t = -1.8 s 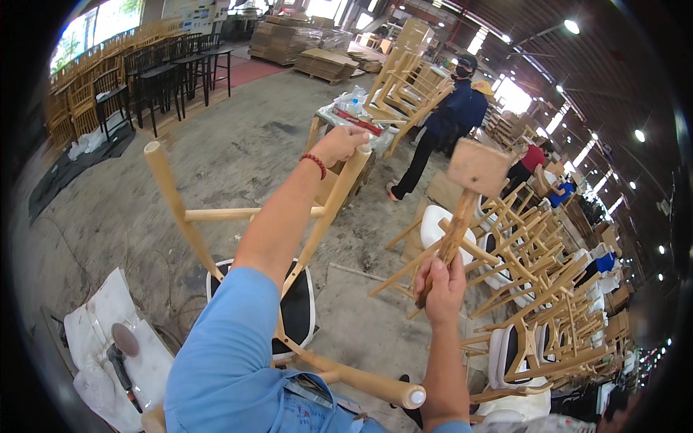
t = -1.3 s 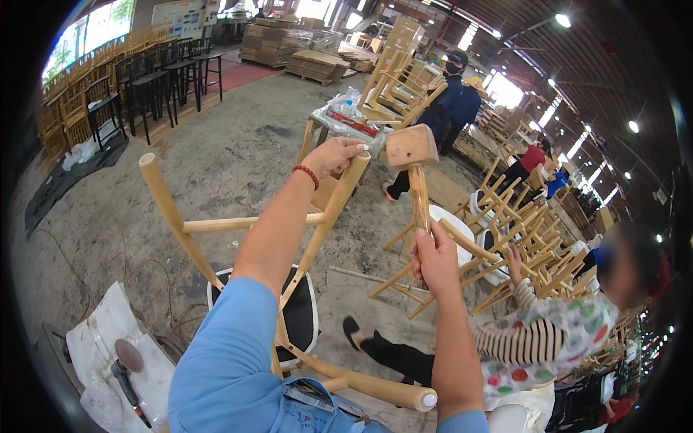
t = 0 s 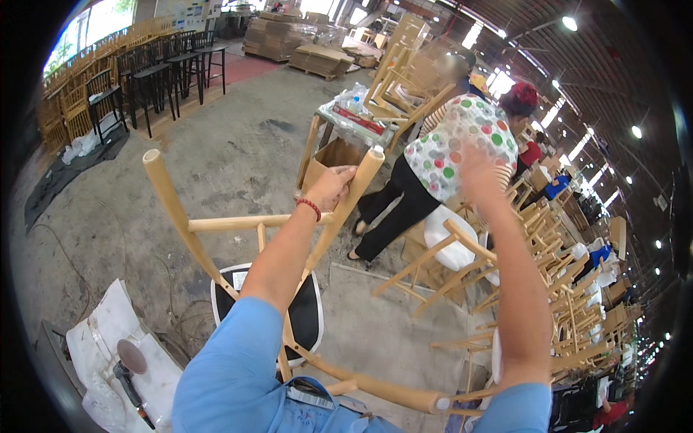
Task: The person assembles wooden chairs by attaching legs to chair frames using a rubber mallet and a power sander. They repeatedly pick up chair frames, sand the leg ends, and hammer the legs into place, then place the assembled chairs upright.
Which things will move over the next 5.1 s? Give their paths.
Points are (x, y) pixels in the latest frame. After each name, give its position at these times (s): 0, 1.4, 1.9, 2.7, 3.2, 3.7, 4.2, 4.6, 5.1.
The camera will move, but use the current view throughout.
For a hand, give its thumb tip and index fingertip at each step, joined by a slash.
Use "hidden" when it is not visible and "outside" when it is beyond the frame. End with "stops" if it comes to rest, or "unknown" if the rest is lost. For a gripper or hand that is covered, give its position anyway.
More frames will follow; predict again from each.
wooden mallet: (453, 95) (595, 293) (585, 318) (203, 146) (192, 158) (168, 128) hidden (259, 192) (350, 412)
white plastic foot cap: hidden hidden hidden (140, 137) (153, 143) (152, 145) (148, 150) stops
left hand: (347, 167)/(355, 169) (494, 375)/(505, 344) (378, 426)/(417, 385) (145, 135)/(155, 133) (158, 139)/(172, 140) (157, 142)/(171, 142) (163, 170)/(171, 156) (164, 185)/(167, 173) (163, 346)/(167, 345)
right hand: (478, 135)/(476, 125) (524, 377)/(515, 356) outside/(430, 384) (205, 208)/(208, 219) (207, 215)/(213, 227) (187, 161)/(205, 136) unknown

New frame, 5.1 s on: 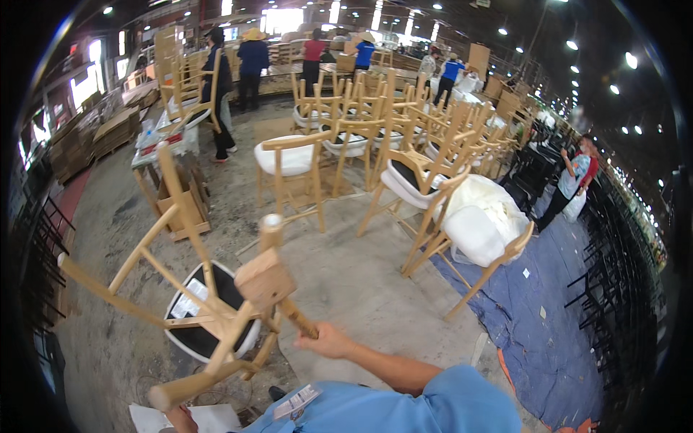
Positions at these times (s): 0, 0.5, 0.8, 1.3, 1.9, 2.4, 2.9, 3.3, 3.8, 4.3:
wooden mallet: (284, 302) (356, 302) (374, 305) (279, 388) (233, 391) (211, 400) (160, 406) hidden (345, 341) outside
white plastic foot cap: hidden (345, 352) (353, 368) (301, 417) (148, 402) (150, 395) stops
left hand: (171, 389)/(174, 387) (321, 346)/(322, 338) (339, 371)/(333, 357) (303, 411)/(295, 397) (148, 385)/(147, 367) (149, 378)/(154, 361) (156, 381)/(156, 361) (185, 381)/(162, 363) (197, 380)/(182, 370) outside
right hand: (293, 342)/(300, 341) (340, 352)/(336, 348) (343, 361)/(346, 358) (301, 406)/(306, 400) (293, 388)/(282, 381) (283, 387)/(260, 368) (246, 390)/(214, 347) (201, 346)/(197, 311) (396, 332)/(384, 319) outside

